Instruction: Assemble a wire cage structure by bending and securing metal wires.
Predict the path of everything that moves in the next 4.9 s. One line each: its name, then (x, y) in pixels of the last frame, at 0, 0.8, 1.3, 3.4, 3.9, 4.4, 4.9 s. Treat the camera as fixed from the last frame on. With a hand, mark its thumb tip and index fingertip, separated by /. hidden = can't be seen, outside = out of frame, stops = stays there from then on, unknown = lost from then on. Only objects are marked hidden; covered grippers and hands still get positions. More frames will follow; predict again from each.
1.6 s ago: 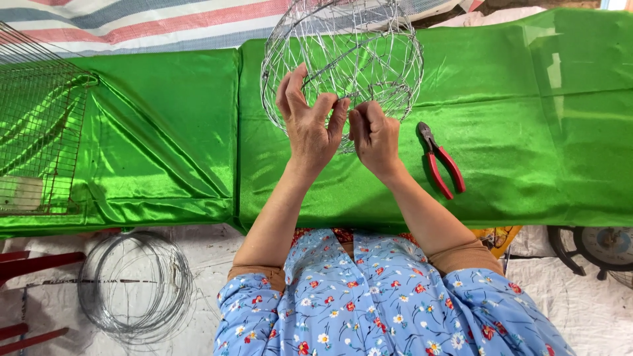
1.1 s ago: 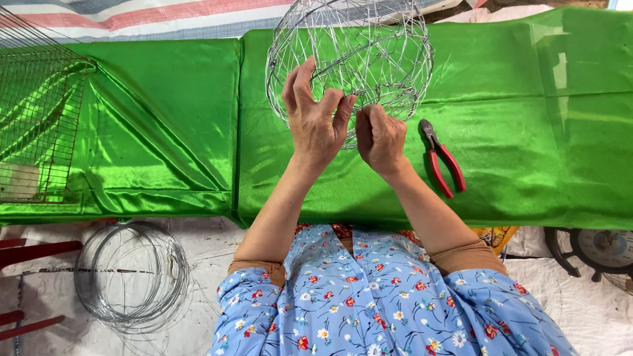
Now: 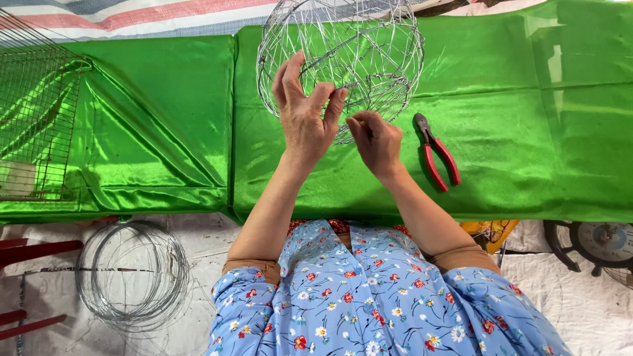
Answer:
round silver wire cage: (340, 57) (340, 57) (339, 49) (343, 51) (342, 57) (343, 59) (351, 51)
left hand: (344, 88)/(332, 94) (352, 102)/(329, 92) (354, 122)/(328, 95) (324, 124)/(325, 117) (328, 130)/(329, 126) (330, 134)/(332, 132) (333, 140)/(334, 136)
right hand: (350, 122)/(355, 120) (376, 84)/(389, 55) (368, 108)/(381, 77) (497, 276)/(495, 244) (345, 128)/(359, 115) (346, 132)/(362, 107) (354, 135)/(363, 113)

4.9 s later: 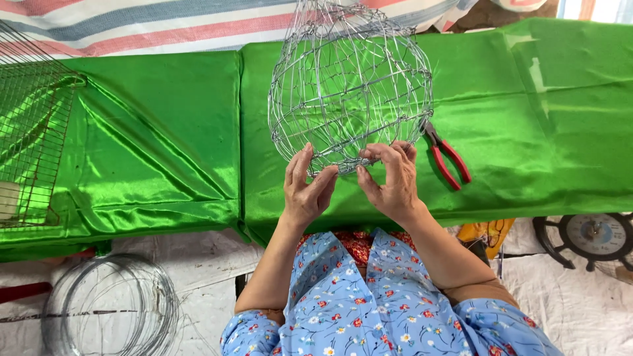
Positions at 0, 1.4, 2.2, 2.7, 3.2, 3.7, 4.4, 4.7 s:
round silver wire cage: (350, 87) (346, 86) (335, 66) (338, 86) (351, 96) (350, 100) (360, 93) (357, 90)
left hand: (335, 174)/(335, 169) (284, 152)/(285, 149) (285, 136)/(283, 122) (289, 140)/(284, 119) (314, 147)/(298, 129) (383, 125)/(374, 95) (382, 119)/(368, 103) (392, 120)/(373, 100)
right hand: (357, 168)/(366, 146) (347, 188)/(364, 182) (345, 157)/(358, 148) (348, 173)/(354, 168) (348, 179)/(350, 176) (351, 202)/(352, 194) (404, 67)/(404, 64) (390, 82)/(398, 96)

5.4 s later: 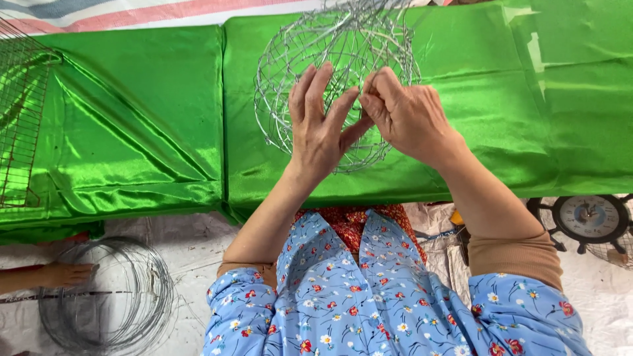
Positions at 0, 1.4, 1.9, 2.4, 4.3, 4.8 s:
round silver wire cage: (337, 87) (352, 38) (357, 40) (342, 34) (352, 42) (347, 43)
left hand: (376, 112)/(356, 85) (361, 84)/(336, 74) (372, 69)/(390, 49) (353, 13)/outside unknown

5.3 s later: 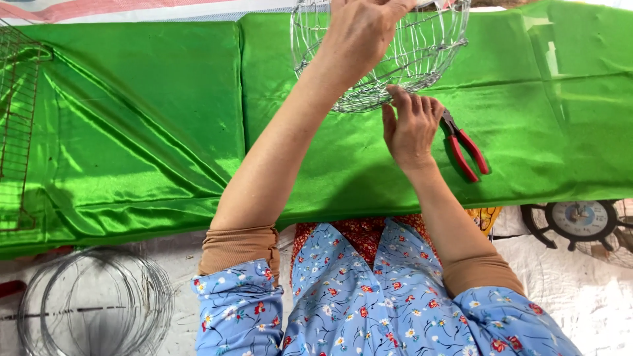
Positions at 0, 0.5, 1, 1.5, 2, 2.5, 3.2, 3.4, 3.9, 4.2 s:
round silver wire cage: (381, 40) (386, 52) (373, 51) (383, 66) (393, 74) (390, 62) (381, 31) (378, 30) stops
left hand: (390, 17)/outside (391, 36)/(414, 16) (369, 66)/(394, 36) (374, 122)/(398, 103) (379, 144)/(353, 91) (369, 99)/(348, 52) (370, 78)/(325, 13) (375, 85)/(349, 26) (370, 73)/(348, 33) (367, 72)/(345, 47)
right hand: (382, 102)/(391, 88) (382, 124)/(397, 105) (412, 140)/(422, 126) (412, 127)/(412, 115) (405, 131)/(410, 114) (450, 103)/(460, 84) (425, 67)/(449, 32) (421, 69)/(450, 28) (418, 59)/(446, 17) (416, 58)/(444, 16)

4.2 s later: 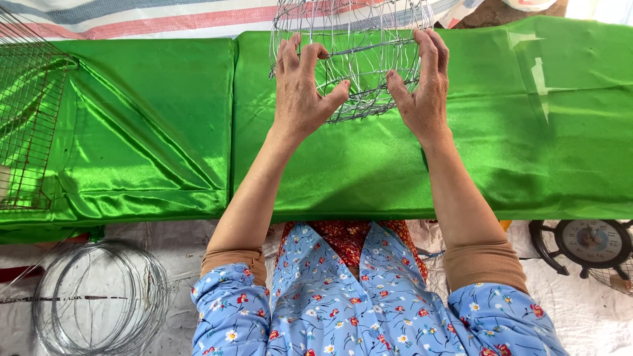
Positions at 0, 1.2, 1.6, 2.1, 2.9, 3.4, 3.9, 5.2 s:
left hand: (344, 83)/(324, 60) (340, 57)/(316, 36) (333, 51)/(317, 17) (348, 85)/(338, 78) (352, 85)/(335, 82) (342, 89)/(336, 85) (339, 81)/(331, 88) (331, 101)/(327, 99)
right hand: (392, 71)/(416, 32) (386, 42)/(404, 6) (395, 42)/(413, 4) (396, 39)/(419, 5) (396, 42)/(417, 8) (392, 41)/(415, 8) (385, 44)/(411, 12) (385, 51)/(408, 14)

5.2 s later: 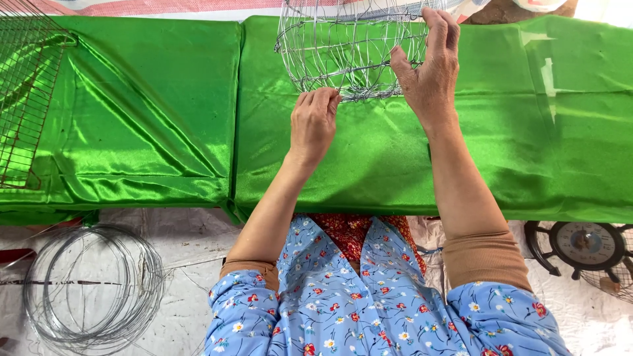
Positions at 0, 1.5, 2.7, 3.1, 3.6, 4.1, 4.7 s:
round silver wire cage: (358, 36) (354, 39) (386, 34) (396, 38) (406, 57) (409, 60) (408, 61)
left hand: (339, 98)/(334, 96) (336, 95)/(327, 106) (350, 103)/(327, 57) (377, 102)/(362, 53) (399, 79)/(410, 46) (411, 71)/(420, 46) (408, 71)/(418, 48)
right hand: (398, 49)/(425, 11) (394, 53)/(421, 13) (441, 40)/(464, 15) (466, 55)/(481, 35) (485, 83)/(496, 68) (413, 101)/(420, 91) (414, 92)/(430, 90)

